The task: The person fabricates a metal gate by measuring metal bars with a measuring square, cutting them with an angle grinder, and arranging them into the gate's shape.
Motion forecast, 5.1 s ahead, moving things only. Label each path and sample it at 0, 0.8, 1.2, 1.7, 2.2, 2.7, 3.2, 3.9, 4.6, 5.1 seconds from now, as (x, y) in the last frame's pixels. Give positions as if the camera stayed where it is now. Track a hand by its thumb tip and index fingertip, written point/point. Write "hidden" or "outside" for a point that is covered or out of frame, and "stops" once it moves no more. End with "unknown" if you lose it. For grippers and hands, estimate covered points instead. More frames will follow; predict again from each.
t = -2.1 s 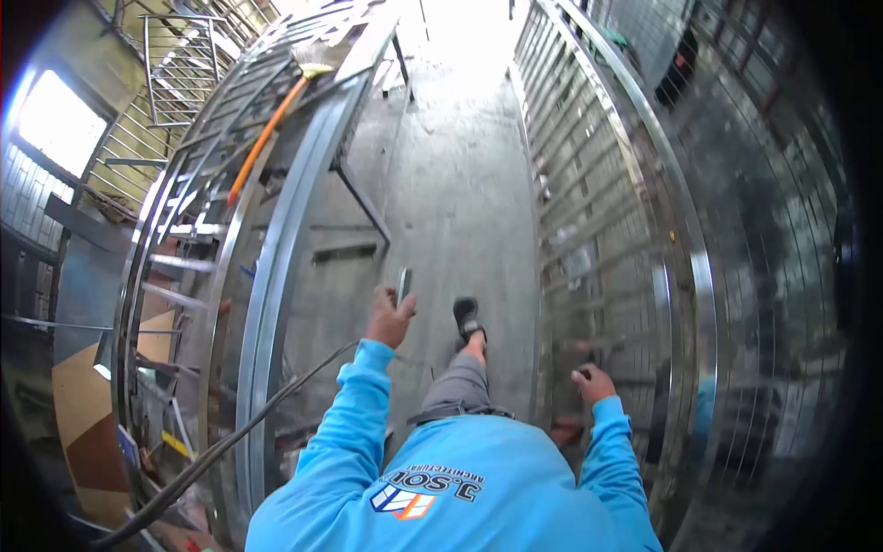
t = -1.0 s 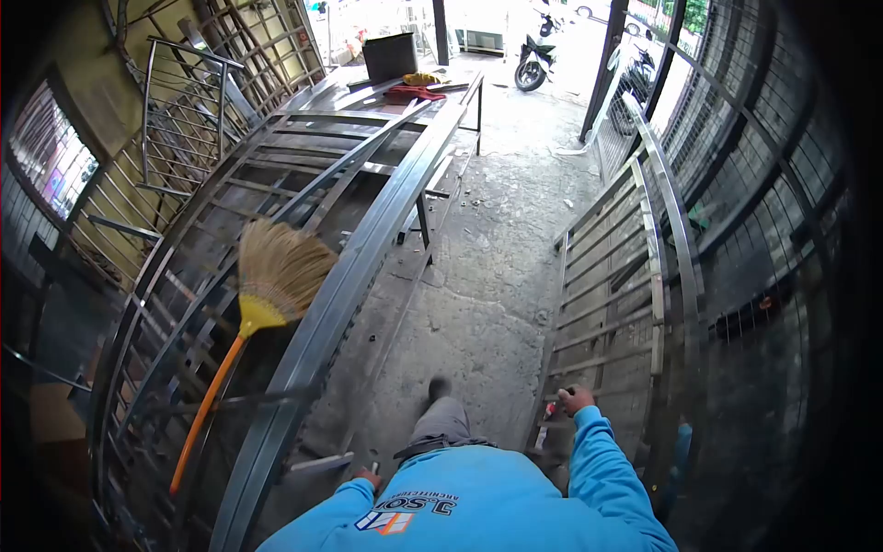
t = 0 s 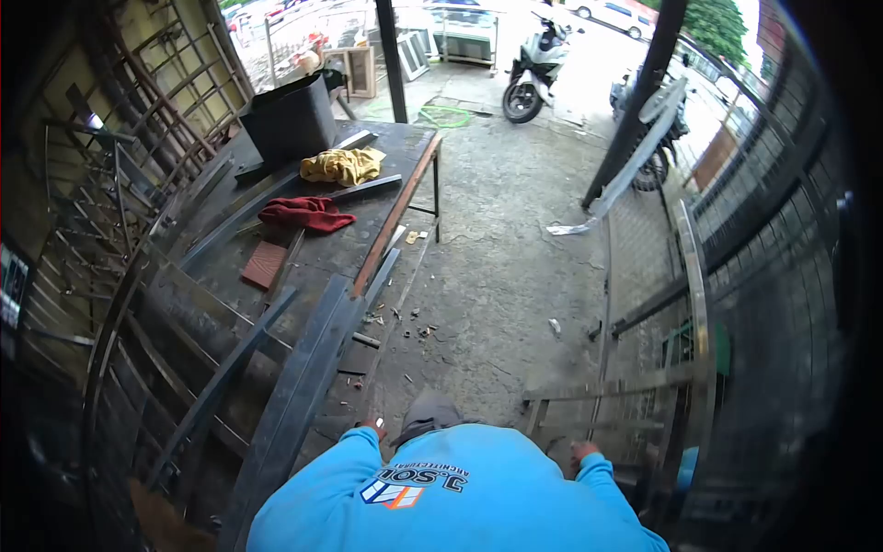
short metal bar piece: (379, 422) (468, 123) hidden hidden hidden hidden (333, 87) hidden hidden hidden
left hand: (385, 428)/(374, 419) (474, 121)/(469, 127) (450, 150)/(446, 155) (432, 99)/(431, 102) (406, 81)/(404, 85) (386, 85)/(385, 93) (333, 83)/(336, 90) (284, 102)/(289, 106) (217, 143)/(215, 146) (188, 175)/(187, 179)
right hand: (570, 444)/(572, 451) (580, 248)/(587, 255) (560, 140)/(563, 144) (524, 101)/(531, 107) (493, 75)/(496, 78) (431, 50)/(435, 53) (378, 53)/(381, 54) (257, 105)/(256, 107) (212, 153)/(211, 156) (179, 191)/(180, 195)

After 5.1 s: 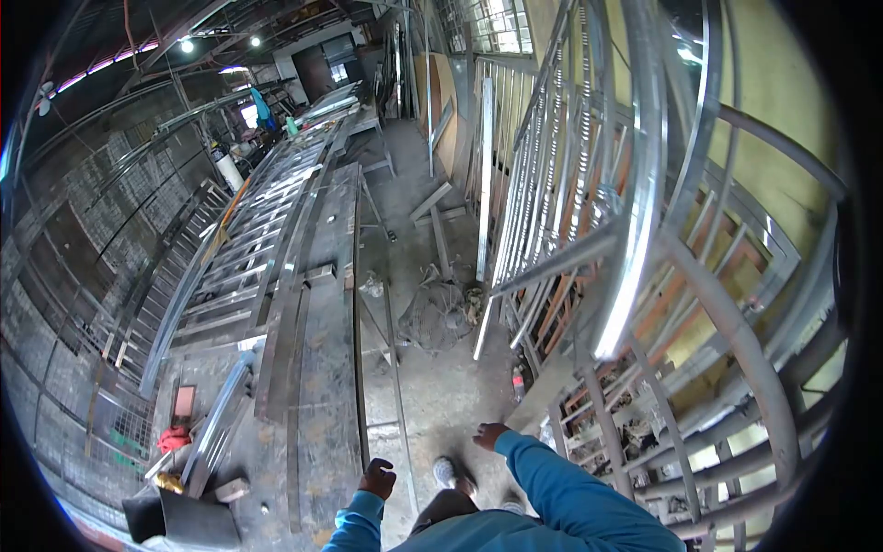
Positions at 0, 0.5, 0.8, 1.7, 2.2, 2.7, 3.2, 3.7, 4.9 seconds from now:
short metal bar piece: hidden hidden hidden (435, 368) (390, 406) (307, 497) outside hidden hidden
left hand: (392, 474)/(389, 468) (359, 380)/(358, 380) (366, 367)/(362, 373) (424, 363)/(419, 369) (394, 409)/(390, 406) (293, 496)/(313, 498) outside unknown
right hand: (479, 444)/(479, 441) (495, 390)/(506, 395) (481, 399)/(492, 400) (448, 366)/(448, 375) (408, 388)/(411, 390) (331, 425)/(338, 427) (323, 522)/(330, 520) outside unknown

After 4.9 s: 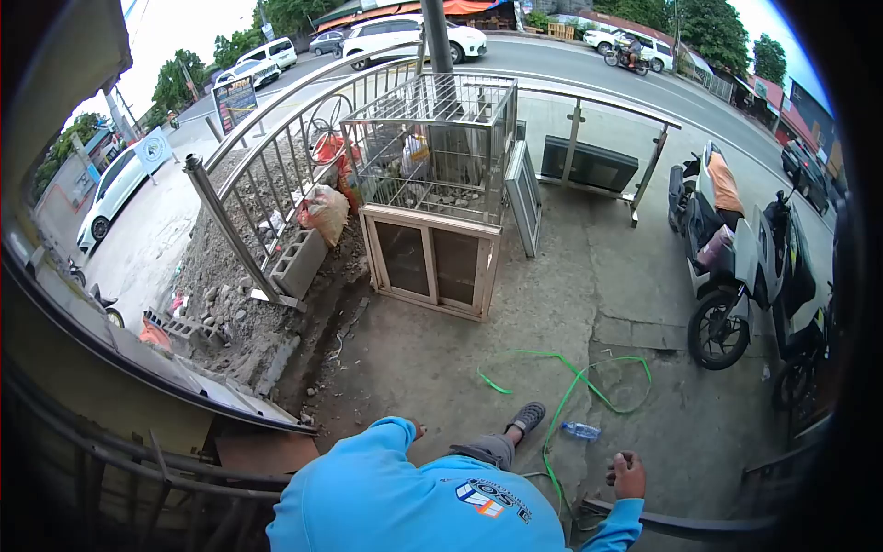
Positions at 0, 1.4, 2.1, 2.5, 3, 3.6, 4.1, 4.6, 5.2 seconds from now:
short metal bar piece: (418, 425) (752, 394) hidden hidden hidden hidden hidden hidden hidden
left hand: (427, 429)/(413, 426) (756, 395)/(746, 388) unknown
right hand: (618, 455)/(618, 456) (728, 517)/(721, 521) unknown

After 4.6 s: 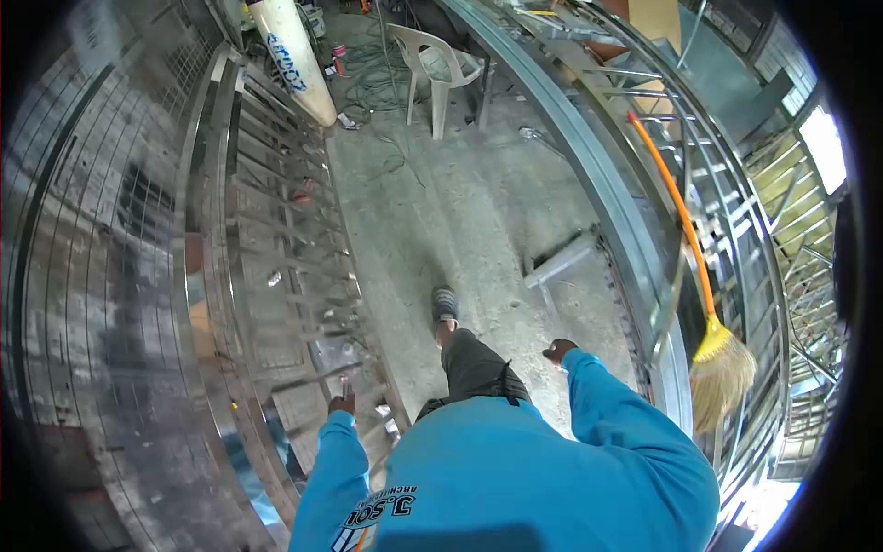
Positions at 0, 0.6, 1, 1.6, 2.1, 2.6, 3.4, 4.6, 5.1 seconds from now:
short metal bar piece: (346, 388) (328, 275) (290, 163) (320, 50) (325, 25) (323, 12) hidden outside outside
left hand: (353, 393)/(348, 405) (330, 281)/(325, 276) (292, 160)/(290, 173) (323, 47)/(314, 54) (332, 22)/(323, 29) (326, 9)/(320, 17) outside/(317, 0) outside outside
right hand: (544, 353)/(553, 352) (362, 90)/(370, 85) (455, 91)/(469, 91) (450, 69)/(449, 73) (428, 32)/(429, 35) outside outside outside outside

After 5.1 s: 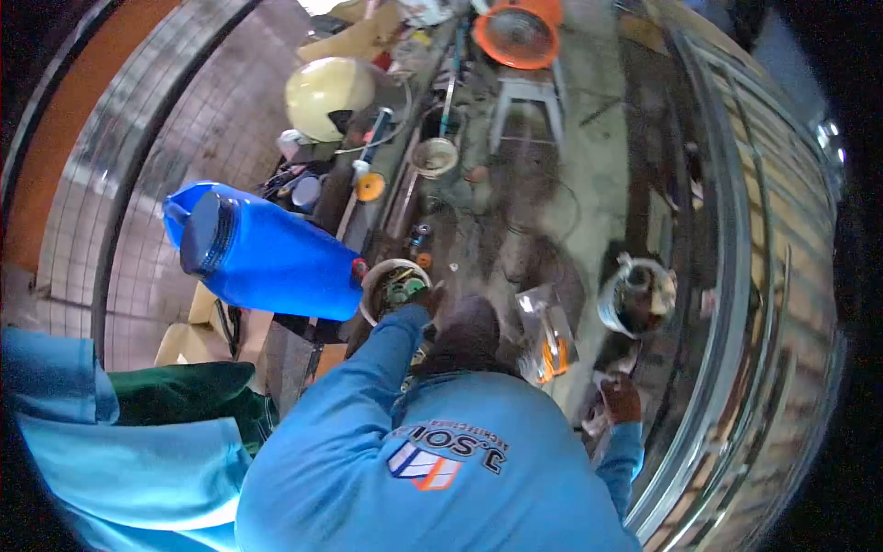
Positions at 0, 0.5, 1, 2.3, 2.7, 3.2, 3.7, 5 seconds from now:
short metal bar piece: (450, 332) (507, 233) (550, 149) (572, 124) (576, 90) (579, 56) (575, 48) hidden
left hand: (441, 291)/(429, 288) (481, 227)/(468, 229) (554, 147)/(548, 154) (582, 125)/(576, 129) (585, 101)/(580, 104) (584, 57)/(574, 60) (582, 51)/(576, 57) outside
right hand: (601, 388)/(607, 377) (633, 282)/(641, 275) (655, 127)/(661, 134) (618, 149)/(622, 155) (640, 52)/(643, 58) (675, 23)/(674, 32) (677, 5)/(677, 12) outside

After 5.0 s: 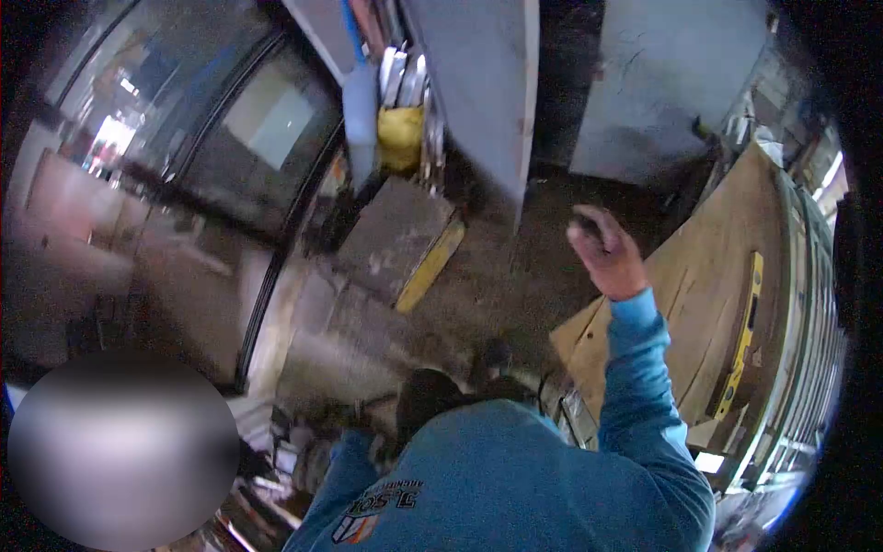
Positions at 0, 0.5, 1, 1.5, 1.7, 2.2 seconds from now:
short metal bar piece: hidden hidden hidden hidden (560, 163) (539, 172)
gray cabinet door: (476, 90) outside (456, 1) (375, 10) (355, 20) (331, 42)
gray cabinet door with latch: (662, 90) (662, 90) (662, 90) (665, 8) (663, 13) (683, 24)
left hand: (372, 404)/(355, 401) (365, 262)/(352, 250) (530, 189)/(538, 187) (562, 162)/(558, 154) (557, 166)/(553, 158) (540, 176)/(529, 167)
right hand: (574, 234)/(583, 208) (538, 67)/(553, 75) (593, 63)/(597, 77) outside outside (623, 4)/(661, 1)

